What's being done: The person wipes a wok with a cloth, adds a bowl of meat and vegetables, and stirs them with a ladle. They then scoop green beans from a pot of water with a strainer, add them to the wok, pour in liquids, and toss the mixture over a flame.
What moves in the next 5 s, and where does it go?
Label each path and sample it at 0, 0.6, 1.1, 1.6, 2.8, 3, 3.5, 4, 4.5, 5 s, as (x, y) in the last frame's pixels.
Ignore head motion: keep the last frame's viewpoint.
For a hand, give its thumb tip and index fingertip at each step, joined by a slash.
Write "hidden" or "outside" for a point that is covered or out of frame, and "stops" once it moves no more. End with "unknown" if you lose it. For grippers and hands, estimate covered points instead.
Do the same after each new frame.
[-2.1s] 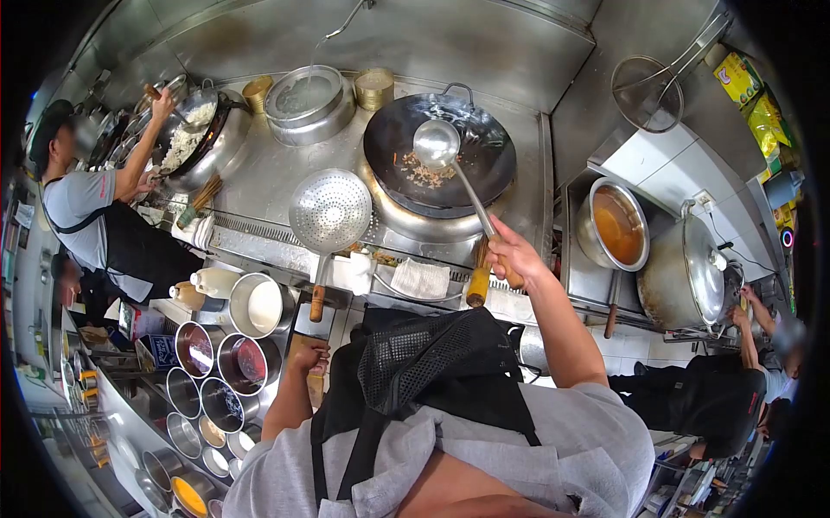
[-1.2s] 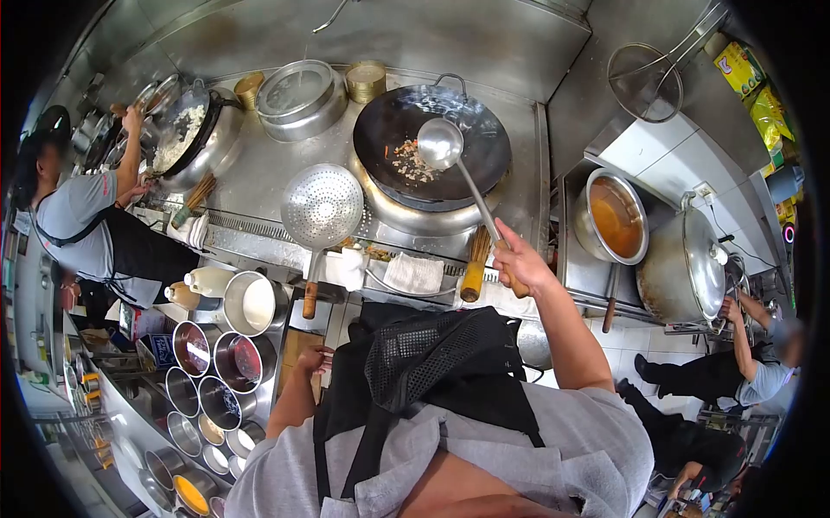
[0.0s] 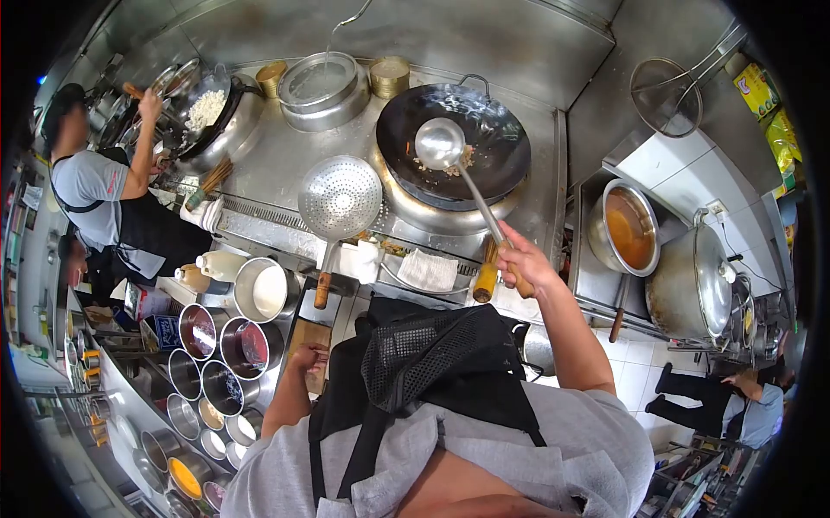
long steel ladle with wooden grip: (467, 179) (467, 170) (474, 168) (481, 181) (485, 158) (487, 159) (519, 145) (481, 176) (502, 138) (450, 176)
left hand: (318, 353)/(328, 344) (320, 352)/(330, 344) (320, 356)/(332, 346) (326, 346)/(335, 341) (324, 354)/(333, 346) (322, 356)/(332, 354) (348, 351)/(359, 343) (331, 319)/(339, 314) (327, 327)/(338, 323) (328, 331)/(340, 327)
right hand: (500, 251)/(500, 222) (491, 238)/(493, 208) (498, 250)/(504, 218) (507, 253)/(509, 223) (500, 224)/(505, 195) (499, 219)/(504, 194) (520, 212)/(528, 183) (551, 269)/(539, 228) (525, 223)/(534, 182) (504, 270)/(498, 227)

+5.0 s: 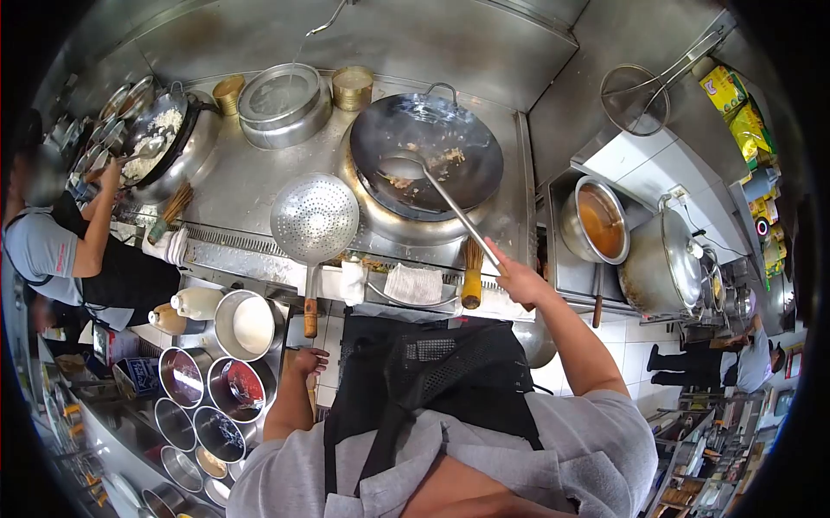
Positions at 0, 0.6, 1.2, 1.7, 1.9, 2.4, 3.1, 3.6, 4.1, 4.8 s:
long steel ladle with wooden grip: (438, 189) (456, 187) (467, 169) (479, 210) (488, 179) (456, 160) (453, 161) (470, 161) (473, 167) (464, 162)
left hand: (318, 358)/(329, 352) (334, 354)/(344, 348) (330, 381)/(339, 374) (334, 377)/(344, 369) (331, 373)/(341, 366) (318, 370)/(328, 365) (324, 350)/(332, 351) (330, 356)/(338, 351) (351, 370)/(362, 365) (317, 394)/(324, 388)
right hand: (500, 276)/(490, 236) (510, 272)/(501, 232) (494, 235)/(490, 200) (553, 289)/(540, 249) (527, 253)/(523, 220) (474, 242)/(481, 208) (471, 232)/(477, 203) (501, 230)/(497, 201) (494, 229)/(493, 201) (480, 229)/(486, 198)

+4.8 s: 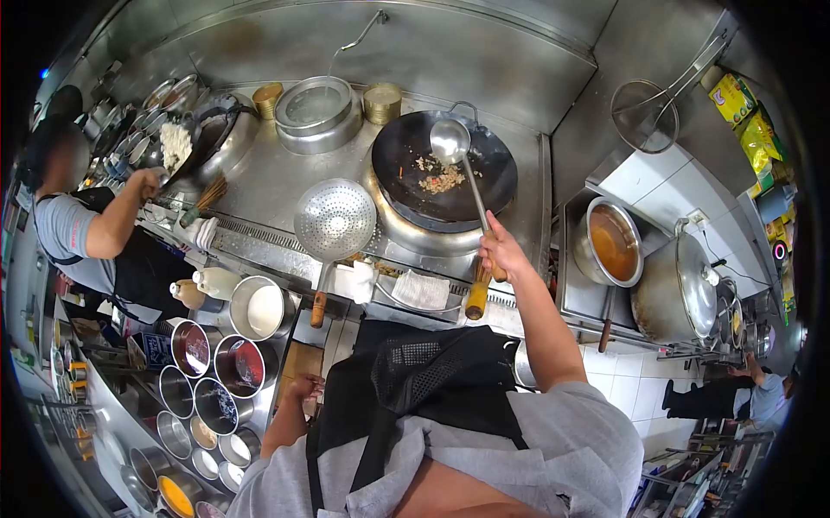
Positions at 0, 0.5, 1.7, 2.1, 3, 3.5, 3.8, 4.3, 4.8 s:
long steel ladle with wooden grip: (469, 174) (462, 168) (465, 199) (480, 201) (500, 179) (484, 172) (482, 163) (447, 179) (468, 177)
left hand: (315, 383)/(323, 379) (322, 364)/(330, 360) (324, 368)/(334, 366) (322, 366)/(331, 361) (333, 370)/(343, 365) (347, 371)/(356, 365) (345, 369)/(355, 364) (311, 375)/(320, 369) (317, 362)/(326, 358)
right hand: (480, 238)/(490, 209) (475, 234)/(482, 207) (490, 253)/(489, 229) (500, 255)/(505, 230) (510, 246)/(517, 216) (502, 242)/(505, 216) (497, 230)/(501, 203) (469, 224)/(474, 203) (475, 225)/(481, 206)

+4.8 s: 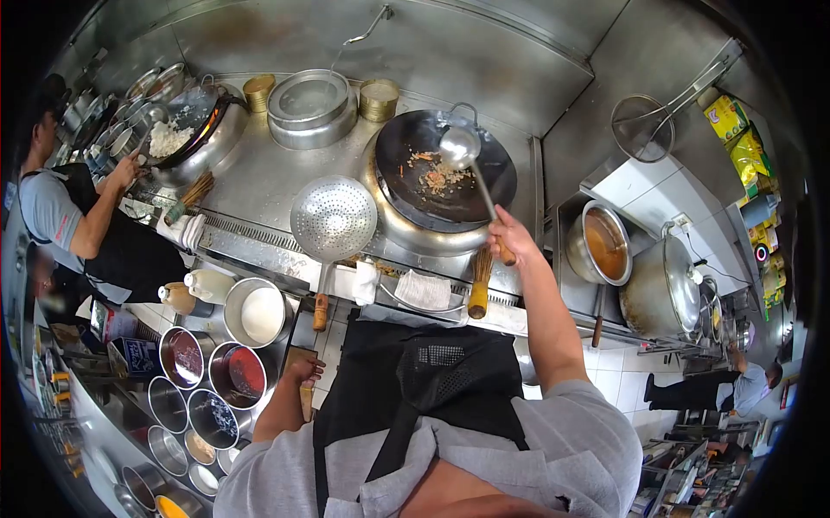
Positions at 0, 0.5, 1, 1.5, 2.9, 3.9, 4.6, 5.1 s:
long steel ladle with wooden grip: (480, 179) (463, 198) (501, 185) (499, 191) (503, 183) (480, 196) (482, 198) (508, 207)
left hand: (315, 366)/(325, 362) (317, 365)/(327, 360) (316, 371)/(323, 365) (326, 374)/(335, 368) (328, 366)/(341, 360) (334, 376)/(345, 367) (352, 355)/(358, 347) (338, 391)/(347, 384)
right hand: (487, 227)/(490, 208) (516, 291)/(508, 247) (505, 251)/(509, 216) (516, 264)/(515, 228) (487, 247)/(503, 218) (527, 262)/(519, 230) (539, 261)/(526, 232) (561, 278)/(553, 245)

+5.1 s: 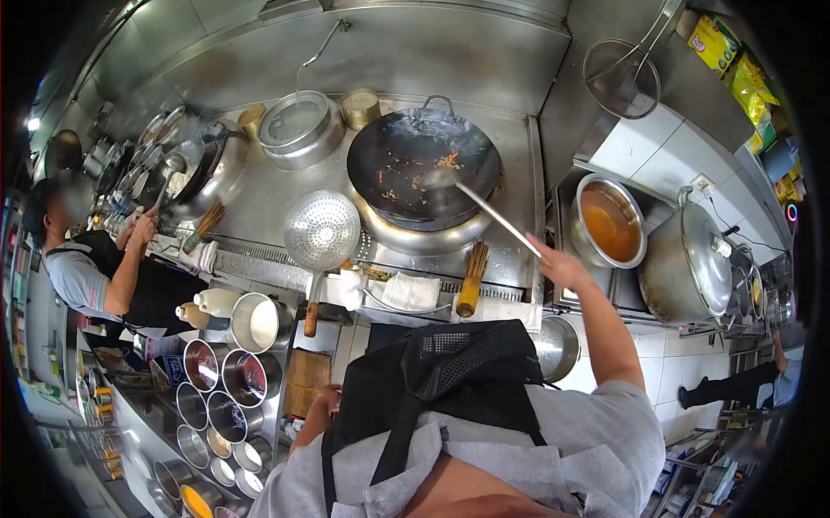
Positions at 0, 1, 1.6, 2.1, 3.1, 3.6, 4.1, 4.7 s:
long steel ladle with wooden grip: (475, 197) (447, 181) (455, 197) (461, 188) (460, 180) (454, 183) (458, 189) (456, 175)
left hand: (343, 392)/(352, 385) (332, 386)/(340, 379) (337, 389)/(346, 382) (344, 380)/(351, 372) (343, 383)/(351, 378) (342, 379)/(349, 372) (342, 383)/(348, 375) (346, 368)/(354, 360)
right hand: (545, 267)/(531, 232) (472, 245)/(476, 216) (484, 251)/(487, 224) (490, 247)/(492, 219) (487, 241)/(490, 214) (481, 235)/(480, 210) (495, 247)/(491, 220) (487, 234)/(486, 207)

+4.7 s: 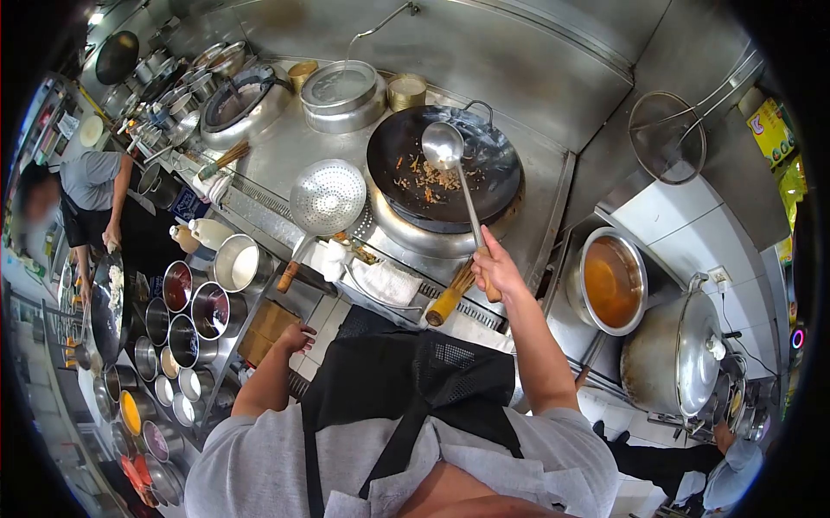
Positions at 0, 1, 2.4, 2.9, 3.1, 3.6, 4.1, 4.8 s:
long steel ladle with wooden grip: (464, 183) (465, 185) (470, 177) (464, 181) (448, 169) (442, 193) (409, 180) (436, 187)
left hand: (306, 334)/(316, 329) (302, 346)/(314, 341) (302, 342)/(315, 338) (296, 347)/(308, 341) (290, 341)/(302, 337) (291, 330)/(303, 328) (289, 330)/(300, 331) (288, 334)/(299, 335)
right hand: (476, 251)/(486, 223) (476, 248)/(487, 222) (478, 249)/(490, 222) (469, 235)/(483, 213) (456, 233)/(471, 210) (449, 252)/(464, 234) (421, 260)/(438, 226) (429, 256)/(451, 231)

